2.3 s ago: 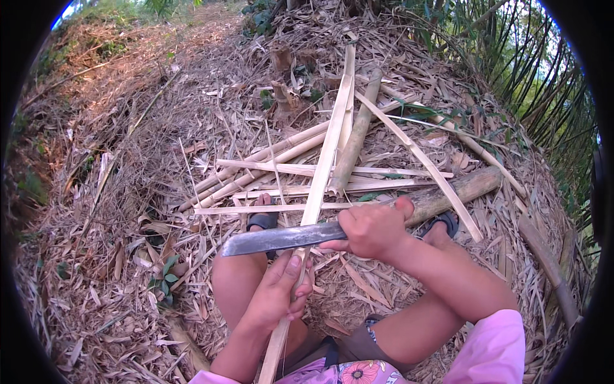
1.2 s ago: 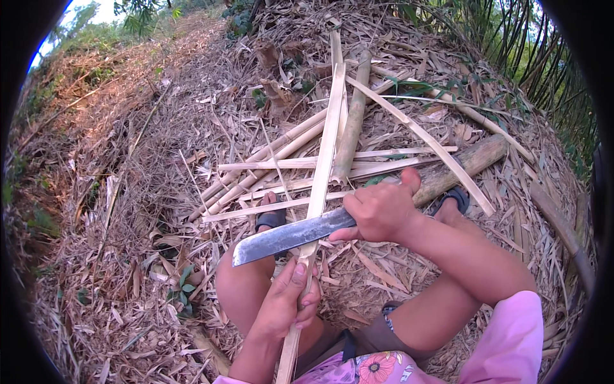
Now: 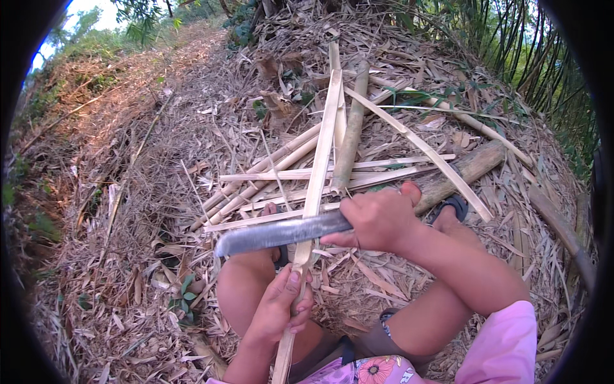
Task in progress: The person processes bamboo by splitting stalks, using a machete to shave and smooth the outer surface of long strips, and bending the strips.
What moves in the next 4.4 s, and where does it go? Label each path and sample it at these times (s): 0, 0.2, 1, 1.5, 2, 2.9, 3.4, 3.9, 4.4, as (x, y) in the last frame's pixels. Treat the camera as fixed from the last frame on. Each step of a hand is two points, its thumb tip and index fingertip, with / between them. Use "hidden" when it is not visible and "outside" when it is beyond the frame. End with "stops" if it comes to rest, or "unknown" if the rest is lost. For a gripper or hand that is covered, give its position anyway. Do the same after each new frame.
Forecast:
machete: (307, 228) (322, 197) (316, 208) (348, 169) (348, 151) (421, 143) (362, 136) (311, 163) (314, 138)
long split bamboo strip: (310, 216) (299, 241) (296, 254) (306, 263) (303, 265) (295, 277) (188, 165) (107, 80) (169, 159)
left hand: (294, 272)/(310, 281) (289, 286)/(305, 294) (279, 310)/(295, 316) (281, 320)/(297, 327) (280, 330)/(292, 337) (277, 326)/(291, 332) (186, 166)/(198, 182) (110, 83)/(123, 83) (172, 163)/(184, 146)
right hand: (328, 234)/(364, 215) (341, 207)/(372, 192) (334, 211)/(365, 197) (355, 181)/(382, 176) (354, 174)/(381, 169) (415, 128)/(419, 154) (359, 149)/(365, 183) (306, 202)/(332, 211) (314, 179)/(331, 180)

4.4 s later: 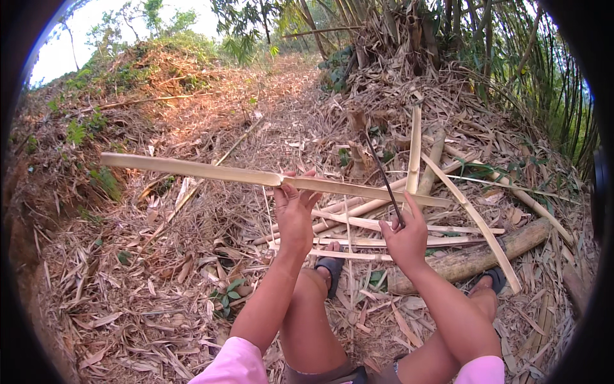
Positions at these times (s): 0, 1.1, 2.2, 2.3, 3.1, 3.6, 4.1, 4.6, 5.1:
machete: (391, 195) (381, 230) (399, 258) (398, 256) (356, 163) (334, 168) (344, 162) (352, 161) (352, 152)
long split bamboo strip: (283, 180) (267, 180) (315, 146) (316, 144) (313, 148) (306, 149) (317, 150) stops
left hand: (286, 184)/(296, 175) (215, 169)/(247, 172) (324, 134)/(338, 149) (324, 132)/(338, 148) (316, 138)/(329, 146) (302, 137)/(315, 147) (308, 137)/(321, 147) (318, 132)/(327, 144) (327, 136)/(335, 147)
right hand: (384, 227)/(397, 230) (369, 249)/(377, 254) (386, 273)/(386, 274) (383, 272)/(384, 272) (357, 179)/(357, 188) (346, 180)/(349, 189) (352, 175)/(355, 186) (356, 170)/(358, 182) (361, 170)/(361, 181)

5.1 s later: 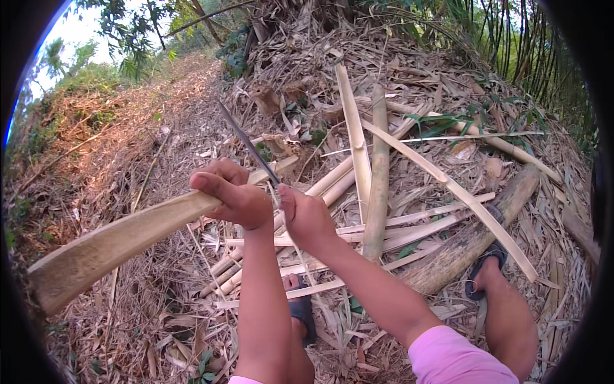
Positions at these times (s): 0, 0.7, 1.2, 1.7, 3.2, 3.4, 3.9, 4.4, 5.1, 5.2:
machete: (263, 163) (267, 169) (290, 206) (310, 192) (310, 168) (303, 161) (332, 185) (356, 277) (360, 281) (361, 288)
long split bamboo strip: (187, 204) (203, 183) (195, 193) (132, 159) (185, 85) (172, 99) (173, 93) (205, 198) (240, 240) (236, 239)
left hand: (191, 176)/(221, 182) (148, 239)/(156, 160) (76, 270)/(134, 199) (73, 171)/(150, 145) (185, 46)/(225, 73) (152, 64)/(200, 88) (133, 68)/(186, 92) (112, 207)/(160, 210) (154, 295)/(202, 283) (150, 296)/(198, 284)
right hand: (285, 191)/(290, 202) (283, 181)/(294, 204) (292, 234)/(296, 210) (293, 201)/(302, 193) (306, 180)/(317, 185) (303, 170)/(310, 188) (331, 197)/(338, 206) (355, 295)/(356, 310) (363, 299)/(368, 311) (361, 300)/(367, 312)

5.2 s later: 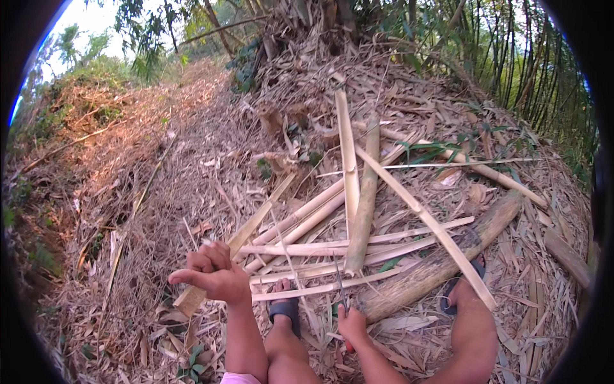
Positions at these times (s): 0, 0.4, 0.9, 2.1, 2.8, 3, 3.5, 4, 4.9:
machete: (342, 298) (340, 302) hidden hidden (339, 313) (339, 313) (339, 313) (339, 313) (344, 294)
long split bamboo strip: (238, 240) (230, 243) (250, 243) (267, 267) (315, 200) (250, 192) (117, 235) (273, 329) (197, 342)
left hand: (167, 278)/(205, 272) (173, 278)/(212, 274) (179, 283)/(217, 280) (282, 317)/(278, 322) (335, 187)/(332, 197) (212, 171)/(229, 194) unknown
right hand: (340, 306)/(345, 318) (333, 319)/(344, 325) (273, 200)/(268, 199) (267, 231)/(266, 229) (327, 277)/(317, 280) (347, 284)/(334, 288) (338, 280)/(324, 286) (295, 293)/(284, 292) (329, 329)/(342, 319)

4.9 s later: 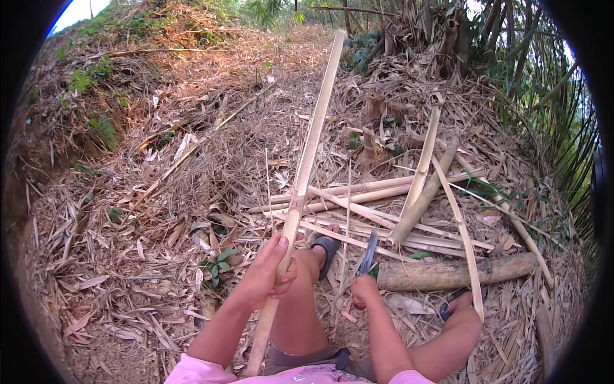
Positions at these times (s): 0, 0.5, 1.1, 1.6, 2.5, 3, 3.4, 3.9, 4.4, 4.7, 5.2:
machete: (366, 267) (357, 270) (484, 212) (384, 227) (383, 243) (369, 237) (392, 220) (378, 237) (403, 211) (379, 243) (392, 249)
long split bamboo strip: (296, 206) (290, 220) (357, 199) (393, 216) (395, 228) (394, 224) (389, 225) (398, 225) (396, 231) (397, 229) (403, 237)
left hand: (286, 242)/(302, 243) (281, 255)/(290, 251) (352, 203)/(363, 207) (386, 229)/(391, 232) (385, 242)/(388, 254) (387, 238)/(391, 250) (389, 230)/(391, 238) (393, 240)/(395, 250) (395, 240)/(398, 248) (393, 243)/(396, 250) (395, 254)/(398, 263)
right hand: (349, 279)/(360, 279) (343, 295)/(355, 289) (440, 260)/(449, 234) (414, 245)/(421, 230) (432, 238)/(433, 242) (419, 243)/(422, 249) (431, 227)/(433, 234) (418, 238)/(421, 246) (409, 242)/(412, 244) (409, 253)/(415, 253) (425, 237)/(433, 245)

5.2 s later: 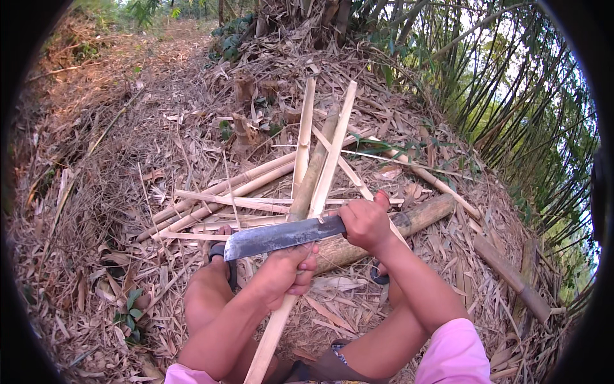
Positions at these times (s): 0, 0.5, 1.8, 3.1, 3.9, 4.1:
machete: (302, 231) (439, 171) (332, 186) (291, 252) (312, 220) (330, 217)
long split bamboo strip: (312, 221) (292, 231) (305, 242) (300, 246) (305, 247) (320, 257)
left hand: (309, 243)/(316, 251) (292, 246)/(299, 250) (293, 265)/(302, 277) (281, 290)/(289, 283) (289, 293)/(291, 296) (300, 321)/(299, 318)
right hand: (337, 212)/(350, 218) (430, 188)/(427, 201) (363, 208)/(369, 207) (331, 258)/(335, 250) (342, 226)/(351, 227) (358, 220)/(360, 219)

